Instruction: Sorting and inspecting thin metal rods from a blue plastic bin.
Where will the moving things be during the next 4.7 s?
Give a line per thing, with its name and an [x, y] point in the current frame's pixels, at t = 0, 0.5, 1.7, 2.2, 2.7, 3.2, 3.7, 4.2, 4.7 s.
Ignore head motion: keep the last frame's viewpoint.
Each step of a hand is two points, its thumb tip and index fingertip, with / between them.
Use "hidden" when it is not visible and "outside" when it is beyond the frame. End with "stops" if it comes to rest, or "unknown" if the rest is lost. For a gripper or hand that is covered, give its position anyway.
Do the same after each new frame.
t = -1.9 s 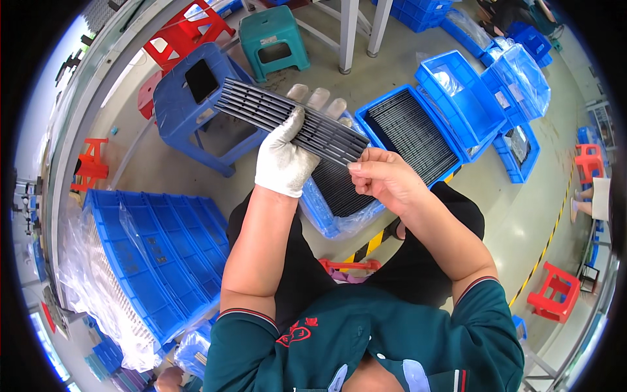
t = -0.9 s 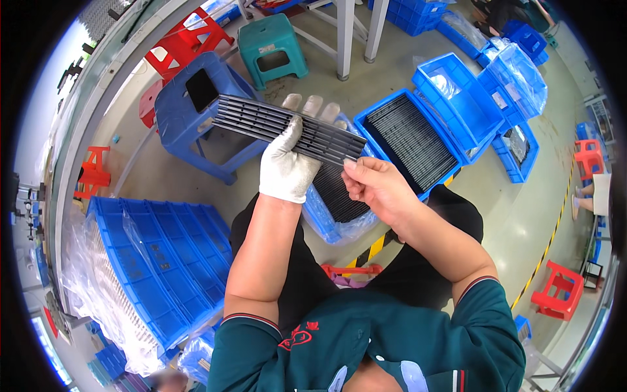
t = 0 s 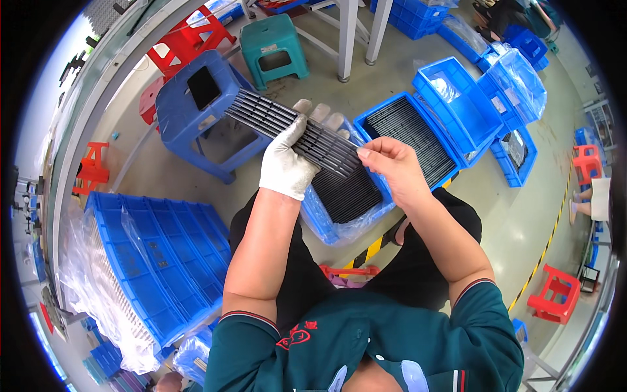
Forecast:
bundle of black rods: [296, 132] [293, 135] [308, 141] [304, 140] [306, 141] [303, 140] stops
thin silver metal pin: [353, 147] hidden [348, 165] [358, 160] [346, 171] [349, 166] [345, 173] stops
left hand: [298, 119]/[305, 103] [296, 120]/[303, 107] [317, 132]/[323, 122] [313, 130]/[317, 120] [313, 130]/[320, 120] [311, 129]/[316, 119] stops
right hand: [361, 151]/[360, 151] [379, 150]/[370, 140] [360, 171]/[355, 166] [366, 157]/[366, 153] [357, 168]/[356, 164] [360, 164]/[361, 160] [356, 169]/[355, 164] stops

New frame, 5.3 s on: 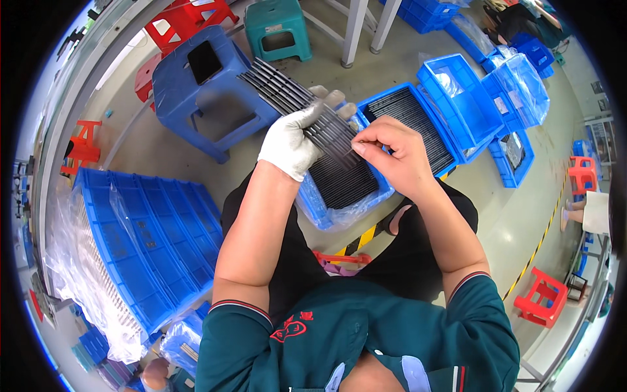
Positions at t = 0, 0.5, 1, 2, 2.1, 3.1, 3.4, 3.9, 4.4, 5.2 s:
bundle of black rods: [306, 112] [305, 112] [306, 112] [329, 194] [328, 194] [332, 190] [329, 175] [327, 165] [328, 163] [333, 165]
thin silver metal pin: [350, 151] [354, 150] [346, 157] [449, 141] [452, 143] [465, 164] [462, 164] [457, 163] [452, 162] [447, 163]
left hand: [314, 100]/[322, 91] [317, 101]/[322, 93] [317, 99]/[322, 91] [342, 194]/[333, 198] [341, 195]/[332, 199] [336, 195]/[329, 189] [331, 173]/[328, 172] [331, 163]/[328, 156] [330, 161]/[329, 154] [336, 160]/[335, 155]
right hand: [359, 148]/[359, 143] [363, 148]/[363, 142] [356, 152]/[355, 147] [457, 139]/[460, 136] [461, 143]/[464, 140] [470, 172]/[473, 157] [465, 170]/[468, 157] [462, 167]/[465, 155] [457, 164]/[460, 154] [451, 166]/[455, 156]

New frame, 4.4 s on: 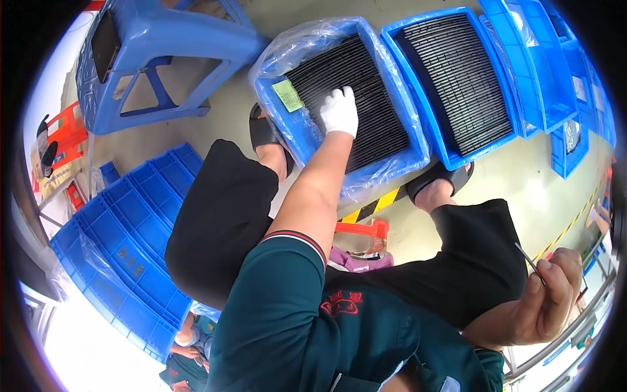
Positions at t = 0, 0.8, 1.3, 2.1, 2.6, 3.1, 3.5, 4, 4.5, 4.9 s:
bundle of black rods: [343, 103] [350, 105] [352, 114] hidden hidden hidden hidden hidden hidden hidden
bundle of black rods: hidden hidden hidden hidden hidden hidden [475, 122] [475, 119] [466, 98] [494, 133]
thin silver metal pin: [529, 262] [522, 258] [518, 259] [509, 268] hidden hidden hidden hidden hidden hidden
left hand: [345, 101]/[344, 90] [354, 100]/[353, 92] [359, 113]/[359, 104] [322, 111]/[311, 103] [321, 112]/[303, 102] [461, 143]/[464, 118] [463, 138]/[467, 124] [468, 126]/[471, 114] [468, 111]/[462, 110] [501, 140]/[507, 134]
right hand: [533, 271]/[546, 258] [524, 268]/[538, 258] [518, 267]/[535, 258] [510, 279]/[530, 273] [471, 319]/[487, 308] [483, 322]/[492, 310] [498, 329]/[505, 317] [509, 328]/[515, 318] [517, 319]/[522, 308] [494, 324]/[505, 318]

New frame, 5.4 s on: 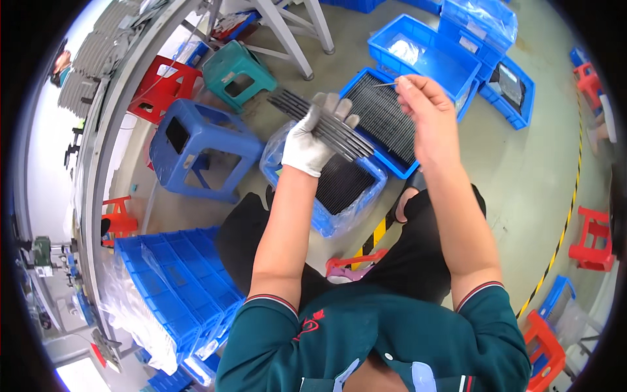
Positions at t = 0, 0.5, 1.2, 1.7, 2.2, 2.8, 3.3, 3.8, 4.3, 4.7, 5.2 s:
bundle of black rods: [321, 124] [277, 120] [237, 140] [231, 143] stops
thin silver metal pin: [387, 84] [325, 91] [305, 120] [285, 143] [286, 144] [285, 151] [283, 157] [283, 160] [283, 165] [282, 162] [280, 168]
left hand: [309, 105]/[320, 97] [277, 107]/[286, 89] [231, 130]/[238, 112] [226, 133]/[233, 115] [230, 132]/[236, 122] [233, 133]/[239, 117] [230, 133]/[238, 116] stops
right hand: [399, 82]/[395, 80] [338, 86]/[335, 86] [314, 114]/[307, 111] [292, 142]/[295, 139] [290, 142]/[293, 143] [291, 148]/[296, 145] [289, 154]/[299, 156] [288, 155]/[302, 154] [287, 155]/[302, 158] [288, 158]/[305, 156] [286, 162]/[299, 163]

